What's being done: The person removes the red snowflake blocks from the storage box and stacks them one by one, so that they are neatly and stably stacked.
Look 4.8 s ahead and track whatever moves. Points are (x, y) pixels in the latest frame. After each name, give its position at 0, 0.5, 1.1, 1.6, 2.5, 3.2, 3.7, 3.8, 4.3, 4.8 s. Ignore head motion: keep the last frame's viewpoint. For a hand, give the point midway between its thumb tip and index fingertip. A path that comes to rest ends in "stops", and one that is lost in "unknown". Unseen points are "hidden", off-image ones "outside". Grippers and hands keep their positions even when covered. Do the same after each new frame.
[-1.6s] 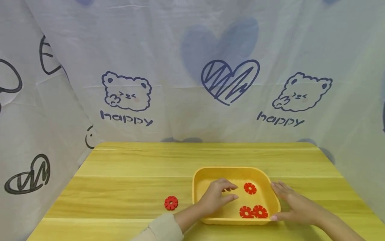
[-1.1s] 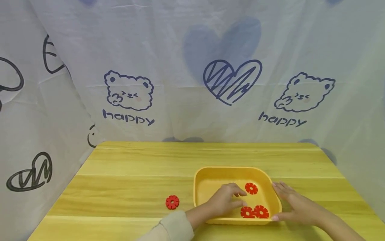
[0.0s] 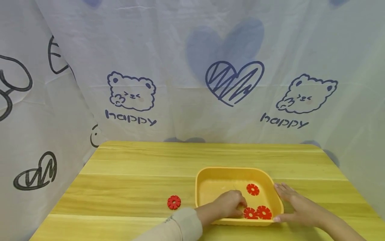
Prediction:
red snowflake block: (250, 214) (251, 214) (251, 214) (251, 214) (243, 211) (236, 201) (232, 197) (230, 197) (222, 195) (212, 194)
left hand: (240, 207) (240, 207) (240, 205) (241, 206) (235, 203) (228, 194) (223, 191) (221, 191) (214, 190) (204, 189)

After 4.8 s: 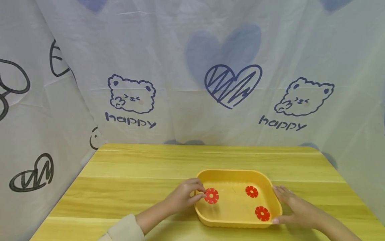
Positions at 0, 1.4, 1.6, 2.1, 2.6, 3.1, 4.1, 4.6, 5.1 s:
red snowflake block: (211, 195) (182, 196) (178, 196) (175, 201) stops
left hand: (204, 191) (176, 192) (173, 193) (170, 198) (168, 199) stops

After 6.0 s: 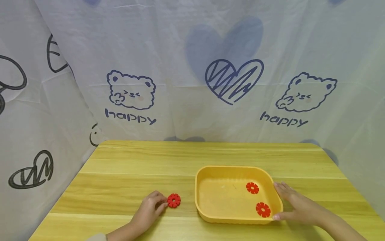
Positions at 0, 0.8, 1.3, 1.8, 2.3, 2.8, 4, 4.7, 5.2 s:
left hand: (168, 199) (169, 187) (178, 184) (187, 184) (200, 182) (211, 182) (240, 186) (248, 186) (250, 188)

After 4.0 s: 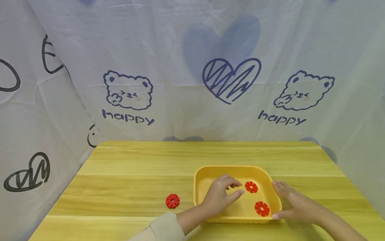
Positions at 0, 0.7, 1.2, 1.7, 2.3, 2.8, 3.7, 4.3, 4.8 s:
left hand: (238, 185) (247, 185) (248, 187) (253, 195) (251, 200) (251, 201) (246, 202) (244, 202) (243, 202)

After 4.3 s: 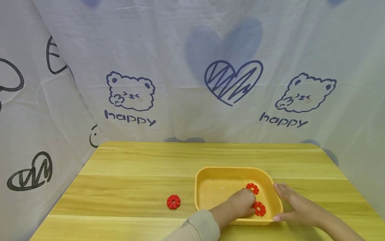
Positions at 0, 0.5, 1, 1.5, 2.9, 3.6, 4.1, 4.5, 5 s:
red snowflake block: (259, 209) (257, 208) (252, 202) (246, 197) (228, 196) (214, 194) (202, 193) (194, 193) (183, 194)
left hand: (245, 204) (244, 203) (241, 198) (237, 193) (221, 193) (207, 191) (197, 189) (188, 189) (179, 192)

